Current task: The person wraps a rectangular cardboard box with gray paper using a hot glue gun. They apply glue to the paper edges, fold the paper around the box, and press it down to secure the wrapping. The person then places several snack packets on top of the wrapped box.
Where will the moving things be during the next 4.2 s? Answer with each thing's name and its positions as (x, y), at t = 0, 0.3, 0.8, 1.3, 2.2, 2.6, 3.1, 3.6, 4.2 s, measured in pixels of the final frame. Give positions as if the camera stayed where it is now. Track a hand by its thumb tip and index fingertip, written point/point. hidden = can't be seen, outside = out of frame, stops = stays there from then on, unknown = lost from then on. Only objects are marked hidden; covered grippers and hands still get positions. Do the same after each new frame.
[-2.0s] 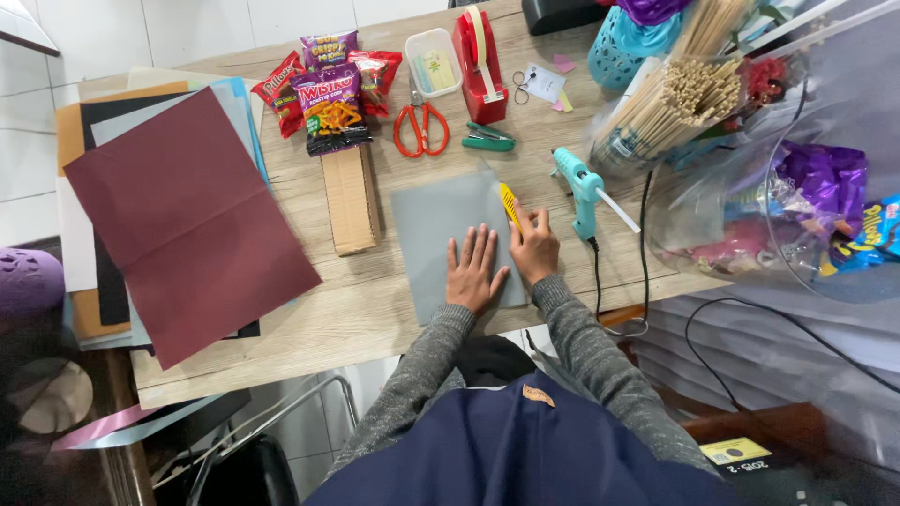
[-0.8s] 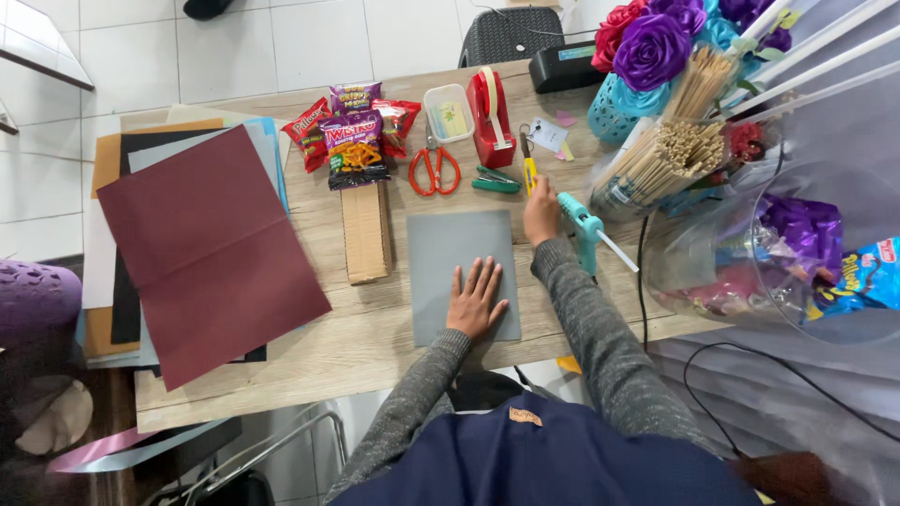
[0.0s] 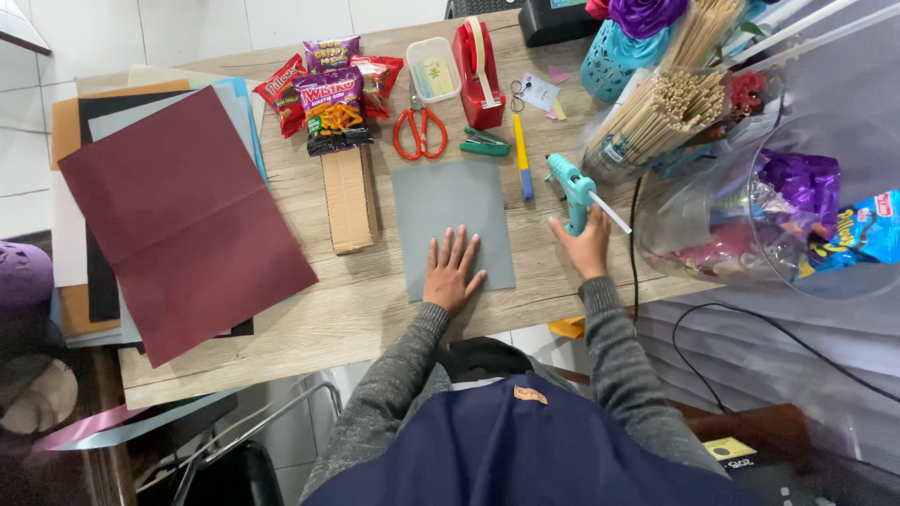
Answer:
teal hot glue gun: (575, 187) (578, 219) (553, 287) (548, 279) (572, 259) stops
gray paper sheet with folded corners: (451, 228) (451, 228) (451, 228) (451, 228) (451, 228) (451, 228) (451, 228) (447, 247) (448, 250)
left hand: (486, 272)/(478, 236) (484, 270)/(476, 235) (485, 267)/(476, 231) (487, 272)/(475, 232) (487, 272)/(475, 232) (487, 277)/(486, 262) (487, 284)/(485, 287) (497, 288)/(484, 286) (488, 284)/(476, 286)
right hand: (551, 222)/(588, 205) (557, 240)/(564, 228) (544, 307)/(561, 305) (538, 295)/(563, 301) (553, 274)/(571, 277) (568, 291)/(601, 269) (515, 292)/(514, 283) (505, 279)/(506, 276) (504, 297)/(489, 270)

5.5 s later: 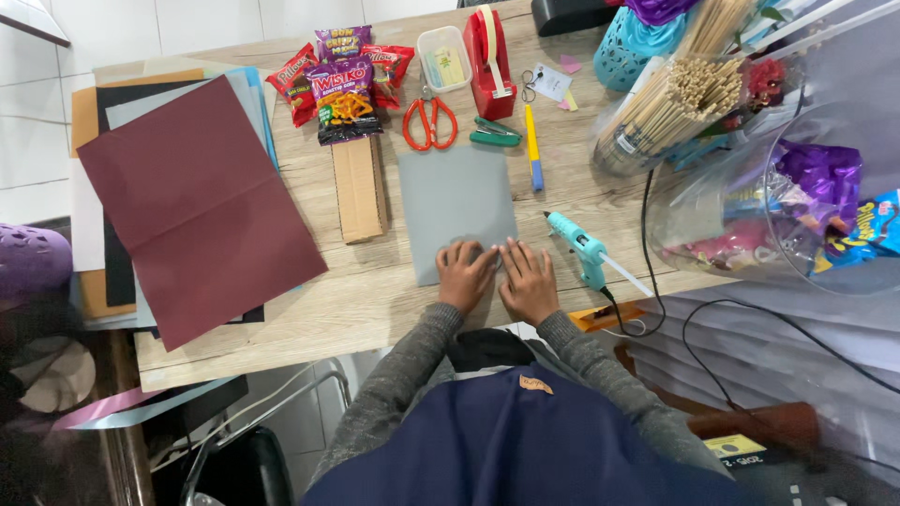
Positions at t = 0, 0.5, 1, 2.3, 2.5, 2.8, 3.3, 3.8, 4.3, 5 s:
teal hot glue gun: (582, 245) (580, 243) (507, 281) (490, 273) (500, 277) (589, 236) stops
gray paper sheet with folded corners: (458, 215) (469, 215) stops
left hand: (493, 267)/(495, 250) (446, 252)/(457, 231) (449, 251)/(446, 229) (448, 251)/(444, 230) (448, 251)/(444, 231) (447, 252)/(445, 230) (448, 252)/(450, 233) (445, 258)/(454, 243) (453, 269)/(449, 263) (455, 263)/(446, 263)
right hand: (505, 280)/(498, 246) (571, 256)/(621, 242) (491, 296)/(506, 289) (477, 290)/(498, 292) (486, 290)/(506, 296) (570, 246)/(586, 245) (579, 278)/(597, 287) (470, 281)/(474, 275) (474, 276)/(478, 272) (478, 268)/(483, 271)

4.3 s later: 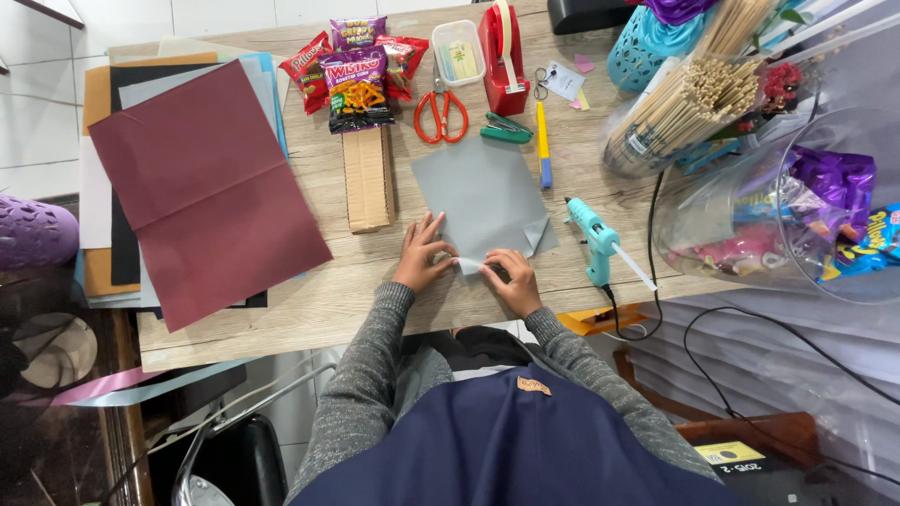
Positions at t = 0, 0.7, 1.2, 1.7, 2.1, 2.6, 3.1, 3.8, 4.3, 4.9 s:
left hand: (458, 261)/(455, 255) (461, 255)/(452, 254) (462, 253)/(452, 252) (462, 253)/(452, 252) (470, 269)/(475, 257) (496, 296)/(477, 258) (499, 310)/(479, 258) (494, 307)/(480, 264) (473, 260)/(469, 263) (456, 231)/(468, 238)
right hand: (480, 268)/(484, 265) (484, 261)/(489, 264) (484, 260)/(490, 264) (482, 260)/(490, 263) (482, 262)/(490, 266) (539, 261)/(527, 229) (528, 265)/(526, 226) (524, 239)/(546, 227) (522, 235)/(529, 240) (538, 237)/(536, 214)

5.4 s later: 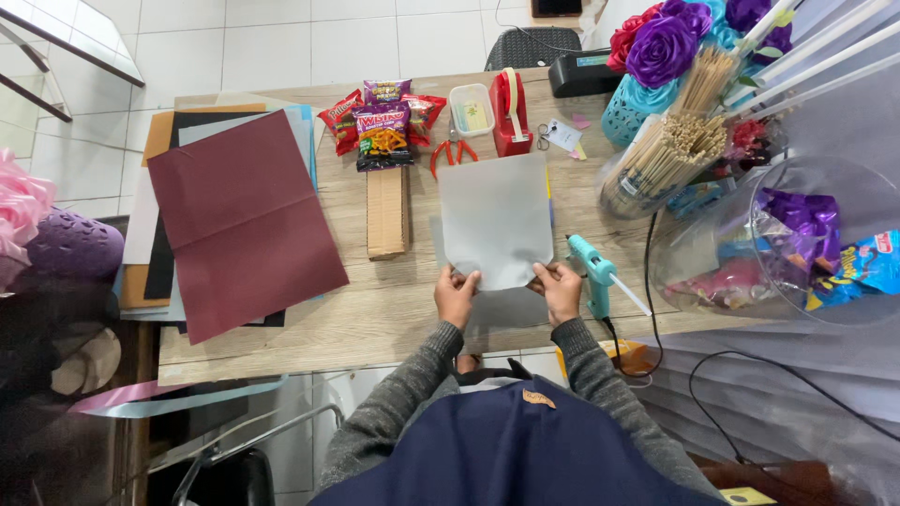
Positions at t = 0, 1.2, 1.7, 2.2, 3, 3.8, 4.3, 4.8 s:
teal hot glue gun: (595, 268) (595, 268) (595, 268) (595, 268) (595, 264) (518, 221) stops
gray paper sheet with folded corners: (495, 222) (281, 232) stops
plain gray paper sheet: (498, 299) (484, 271) (493, 281) (494, 281) (499, 280) (483, 293) stops
cardboard box with snack packets attached: (385, 164) (385, 164) (385, 164) (385, 164) (385, 164) (385, 164) (395, 175) (417, 229)
left hand: (476, 273)/(460, 261) (289, 270)/(251, 266) (483, 317)/(486, 289) (488, 315)/(493, 291) (506, 300)/(508, 270) (466, 282)/(457, 249) (421, 249)/(378, 216) (447, 317)/(417, 274)
right hand: (536, 265)/(540, 268) (497, 280)/(498, 271) (534, 294)/(538, 281) (544, 309)/(553, 296) (578, 272)/(591, 276) (518, 253)/(547, 216) (424, 235)/(432, 225) (441, 285)/(449, 263)

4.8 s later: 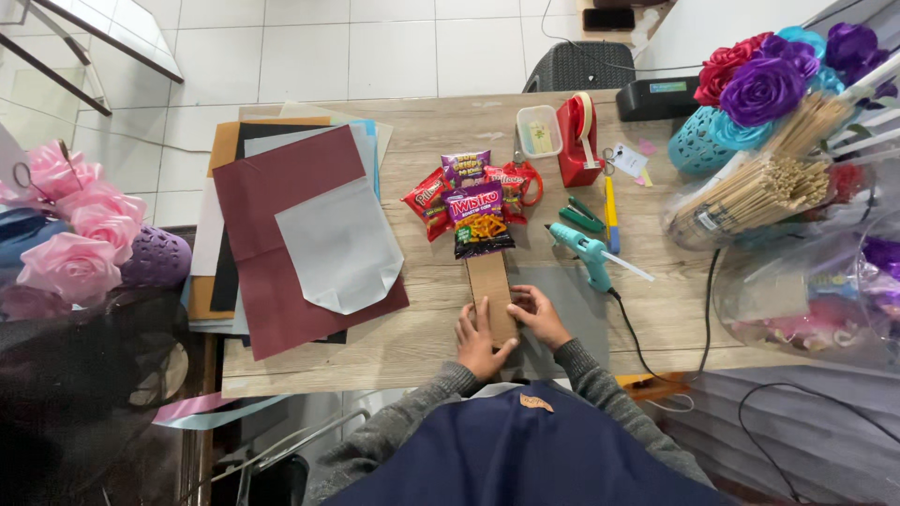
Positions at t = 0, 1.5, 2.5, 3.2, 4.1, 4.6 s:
teal hot glue gun: (585, 252) (585, 252) (587, 247) (507, 260) (513, 250) (558, 252)
left hand: (514, 341)/(483, 297) (470, 249)/(474, 244) (474, 242)/(469, 242) stops
right hand: (505, 307)/(511, 284) (513, 307)/(517, 293) (566, 269)/(608, 249) (492, 269)/(511, 279) (500, 258)/(524, 274) (544, 268)/(557, 263)

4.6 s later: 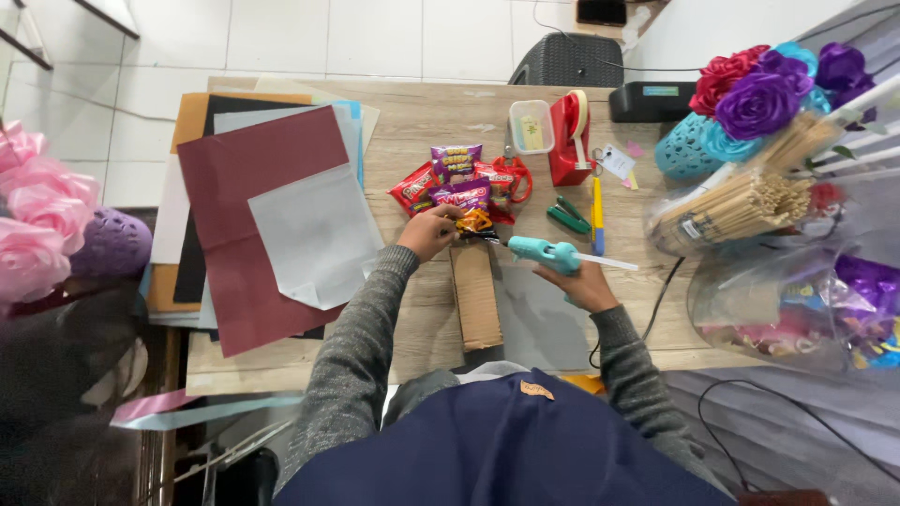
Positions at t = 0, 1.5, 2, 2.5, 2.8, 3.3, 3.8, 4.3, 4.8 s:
teal hot glue gun: (550, 254) (599, 257) stops
plain gray paper sheet: (530, 318) (573, 333) (538, 309) (522, 349) (488, 295) (477, 287) stops
left hand: (459, 236)/(455, 235) (456, 234)/(456, 230) (453, 237)/(453, 233) (420, 325)/(443, 295) (451, 333)/(441, 312) (439, 328)/(428, 303) (441, 329)/(430, 311) (440, 328)/(427, 311) (415, 294)/(394, 276)
right hand: (535, 271)/(548, 266) (604, 345)/(614, 327) (586, 316)/(593, 299) (572, 350)/(574, 335) (532, 297)/(540, 286) (508, 286)/(518, 271) (502, 283)/(516, 264) (507, 280)/(543, 238) (447, 313)/(466, 269)

